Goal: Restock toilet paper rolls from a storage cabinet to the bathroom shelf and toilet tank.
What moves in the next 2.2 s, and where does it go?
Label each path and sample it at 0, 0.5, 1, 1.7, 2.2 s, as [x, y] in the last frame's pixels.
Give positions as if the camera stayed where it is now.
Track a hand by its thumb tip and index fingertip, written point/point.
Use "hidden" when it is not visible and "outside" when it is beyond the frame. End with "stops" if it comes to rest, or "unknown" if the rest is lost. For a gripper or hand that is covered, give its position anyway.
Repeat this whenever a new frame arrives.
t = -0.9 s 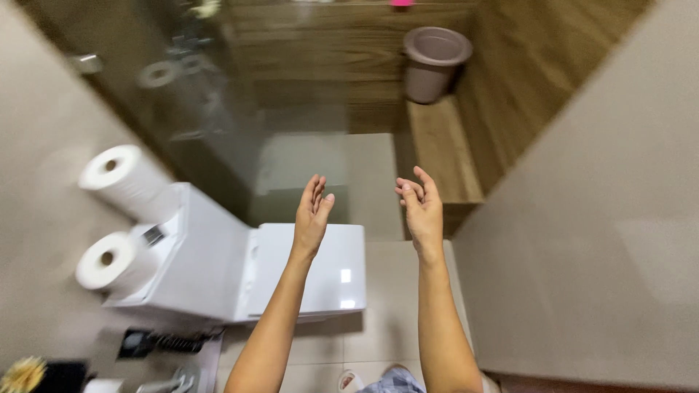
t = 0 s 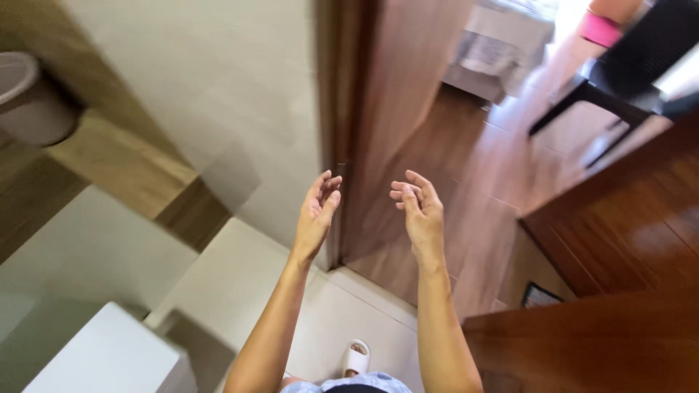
left hand: [335, 194]/[328, 173] [480, 167]/[475, 149] [536, 76]/[529, 64] [577, 2]/outside outside
right hand: [406, 188]/[406, 174] [555, 201]/[557, 189] [599, 105]/[601, 98] [651, 13]/[647, 11] outside

